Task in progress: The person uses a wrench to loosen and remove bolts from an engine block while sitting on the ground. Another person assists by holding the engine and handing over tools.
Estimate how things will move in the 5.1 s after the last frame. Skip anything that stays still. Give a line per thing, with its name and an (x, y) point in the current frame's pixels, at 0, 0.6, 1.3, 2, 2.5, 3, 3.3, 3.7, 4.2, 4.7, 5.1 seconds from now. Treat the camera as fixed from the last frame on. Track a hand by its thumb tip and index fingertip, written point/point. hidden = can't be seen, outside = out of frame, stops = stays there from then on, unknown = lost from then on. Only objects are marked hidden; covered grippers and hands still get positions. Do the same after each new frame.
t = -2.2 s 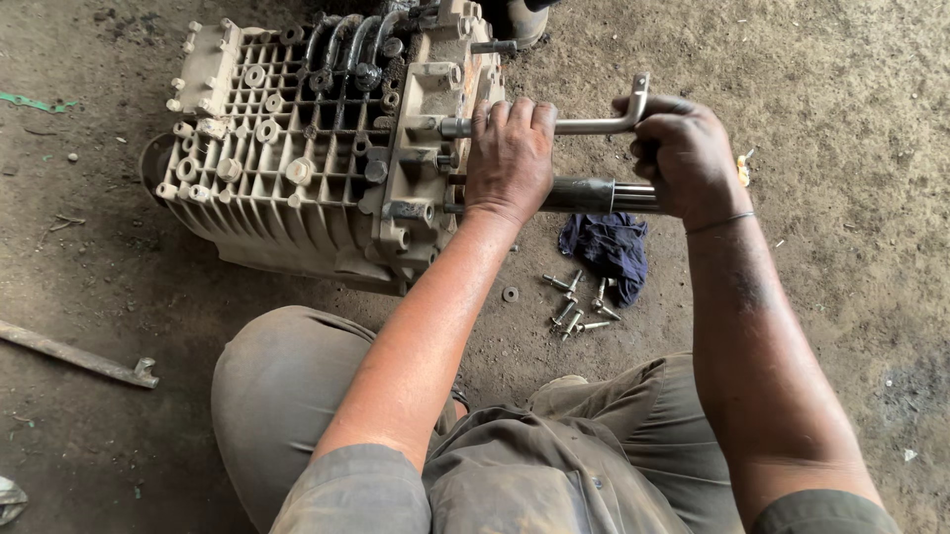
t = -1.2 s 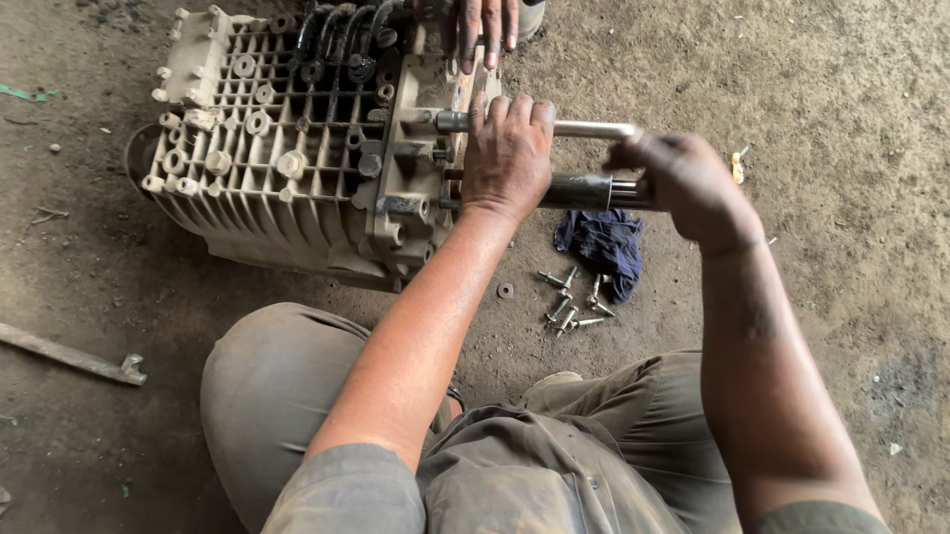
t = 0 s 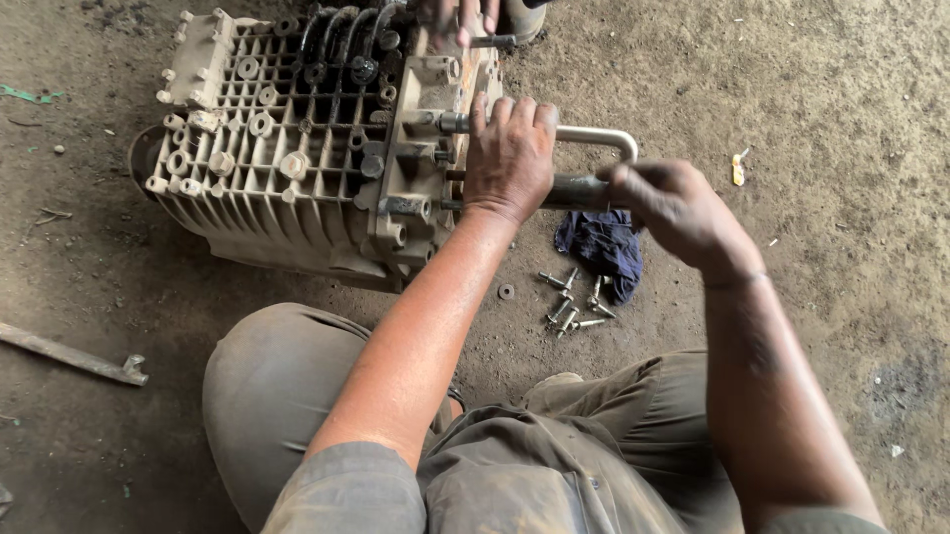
L-shaped steel socket wrench: (566, 133) (564, 136) (575, 132) (596, 99) (583, 105) stops
left hand: (538, 119)/(543, 118) (538, 124)/(542, 122) (552, 120)/(551, 133) (580, 87)/(590, 88) (562, 99)/(578, 87) (560, 98)/(570, 102) (562, 94)/(572, 96) (568, 94)/(571, 91) (560, 90)/(570, 87) (565, 92)/(566, 92) (566, 90)/(569, 85)
right hand: (621, 176)/(603, 181) (675, 134)/(627, 174) (636, 167)/(615, 179) (686, 80)/(631, 103) (650, 97)/(621, 104) (630, 112)/(628, 93) (629, 145)/(631, 103) (633, 114)/(641, 113) (648, 53)/(644, 36) (640, 115)/(660, 90) (632, 115)/(650, 127)

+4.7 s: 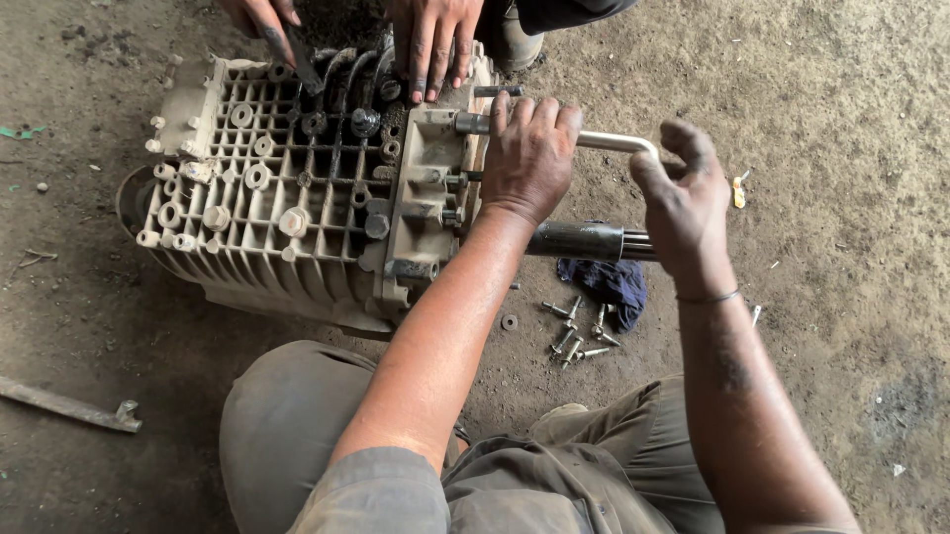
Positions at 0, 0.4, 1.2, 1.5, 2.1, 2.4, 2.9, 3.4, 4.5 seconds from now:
right hand: (644, 153)/(665, 126) (634, 141)/(652, 152) (618, 192)/(620, 159) (621, 187)/(612, 194) (628, 131)/(620, 126) (623, 183)/(626, 178) (664, 154)/(626, 157) (637, 127)/(619, 125) (657, 134)/(624, 141)

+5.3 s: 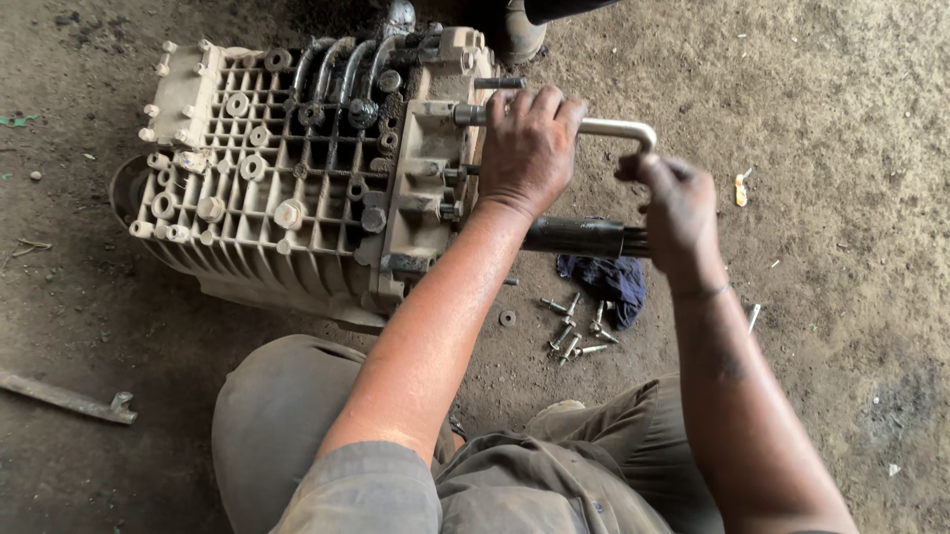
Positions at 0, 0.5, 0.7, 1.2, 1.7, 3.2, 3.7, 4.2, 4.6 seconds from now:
left hand: (566, 114)/(568, 101) (565, 108)/(565, 109) (557, 112)/(562, 107) (566, 105)/(565, 115) (558, 107)/(564, 116) (565, 92)/(563, 104) (558, 93)/(560, 90) stops
right hand: (649, 158)/(627, 165) (677, 106)/(642, 146) (639, 167)/(630, 189) (680, 116)/(652, 132) (669, 147)/(651, 143) (627, 191)/(621, 177) (651, 151)/(630, 127) (617, 159)/(646, 107) (661, 99)/(634, 125)

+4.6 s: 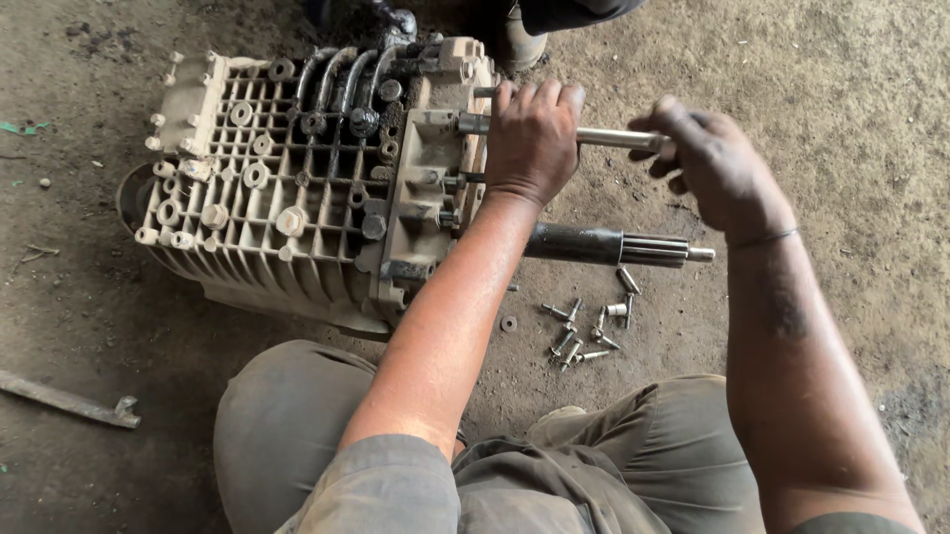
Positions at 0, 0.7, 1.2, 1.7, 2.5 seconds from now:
left hand: (564, 94)/(565, 104) (566, 100)/(568, 105) (565, 100)/(565, 104) (572, 96)/(569, 104) (633, 121)/(617, 134)
right hand: (665, 106)/(638, 132) (619, 181)/(650, 117) (608, 177)/(641, 121) (615, 181)/(646, 128) (663, 177)/(655, 181)

